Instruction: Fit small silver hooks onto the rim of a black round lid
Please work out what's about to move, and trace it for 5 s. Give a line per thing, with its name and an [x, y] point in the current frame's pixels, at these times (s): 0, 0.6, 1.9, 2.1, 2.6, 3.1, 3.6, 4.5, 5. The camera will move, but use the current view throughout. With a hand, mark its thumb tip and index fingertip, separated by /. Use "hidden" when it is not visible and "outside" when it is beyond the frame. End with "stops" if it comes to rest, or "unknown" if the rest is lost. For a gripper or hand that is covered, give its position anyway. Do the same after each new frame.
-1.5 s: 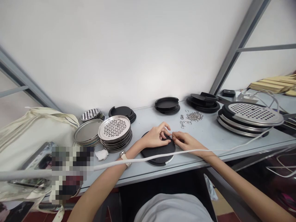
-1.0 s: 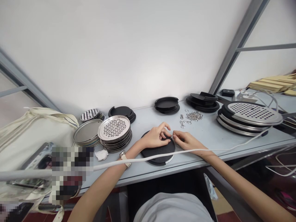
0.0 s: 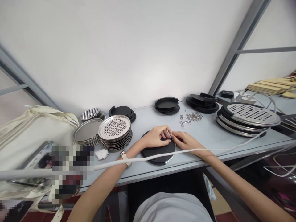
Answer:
left hand: [170, 142]/[172, 135] [169, 142]/[172, 135] [169, 142]/[173, 134] [169, 142]/[173, 134] [169, 142]/[172, 134] [169, 142]/[173, 133] [169, 142]/[174, 133] [169, 142]/[174, 129] [169, 142]/[174, 130]
right hand: [171, 136]/[170, 142] [171, 137]/[173, 143] [172, 138]/[174, 143] [172, 138]/[175, 143] [172, 138]/[176, 143] [173, 141]/[176, 144] [173, 141]/[174, 144] [171, 137]/[173, 143] [172, 138]/[178, 145]

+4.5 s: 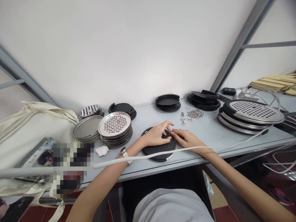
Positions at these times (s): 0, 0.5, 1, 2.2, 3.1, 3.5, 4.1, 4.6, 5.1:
right hand: [172, 134]/[173, 140] [173, 135]/[179, 142] [174, 137]/[181, 142] [174, 136]/[180, 141] [174, 139]/[180, 142] [175, 140]/[180, 143] [174, 138]/[180, 142] [175, 139]/[182, 142] [173, 135]/[177, 141]

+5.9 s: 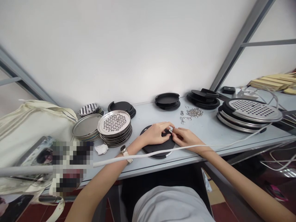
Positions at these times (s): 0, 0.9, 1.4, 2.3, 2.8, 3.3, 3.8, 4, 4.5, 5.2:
right hand: [172, 135]/[175, 139] [172, 133]/[174, 138] [172, 134]/[174, 139] [172, 133]/[174, 139] [173, 134]/[177, 140] [173, 135]/[180, 141] [172, 133]/[173, 139] [172, 133]/[174, 140] [173, 135]/[177, 140] [189, 122]/[187, 128]

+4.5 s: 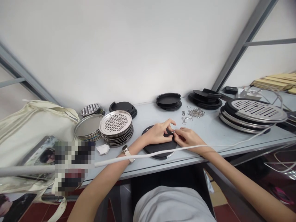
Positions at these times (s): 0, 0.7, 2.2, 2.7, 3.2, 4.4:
left hand: [172, 138]/[177, 126] [171, 135]/[177, 125] [171, 135]/[176, 128] [170, 135]/[174, 126] [170, 136]/[175, 126] [169, 132]/[169, 128]
right hand: [175, 135]/[178, 141] [191, 123]/[189, 128] [175, 134]/[179, 141] [174, 134]/[177, 141] [174, 134]/[178, 141] [173, 132]/[175, 137]

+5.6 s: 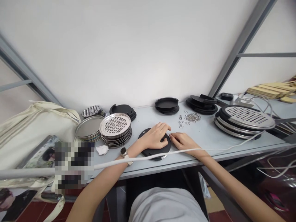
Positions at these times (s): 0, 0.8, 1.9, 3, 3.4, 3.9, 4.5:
right hand: [170, 136]/[173, 144] [170, 137]/[173, 145] [170, 137]/[167, 138] [170, 137]/[172, 142] [170, 137]/[173, 142] [170, 137]/[170, 142] [171, 137]/[173, 144]

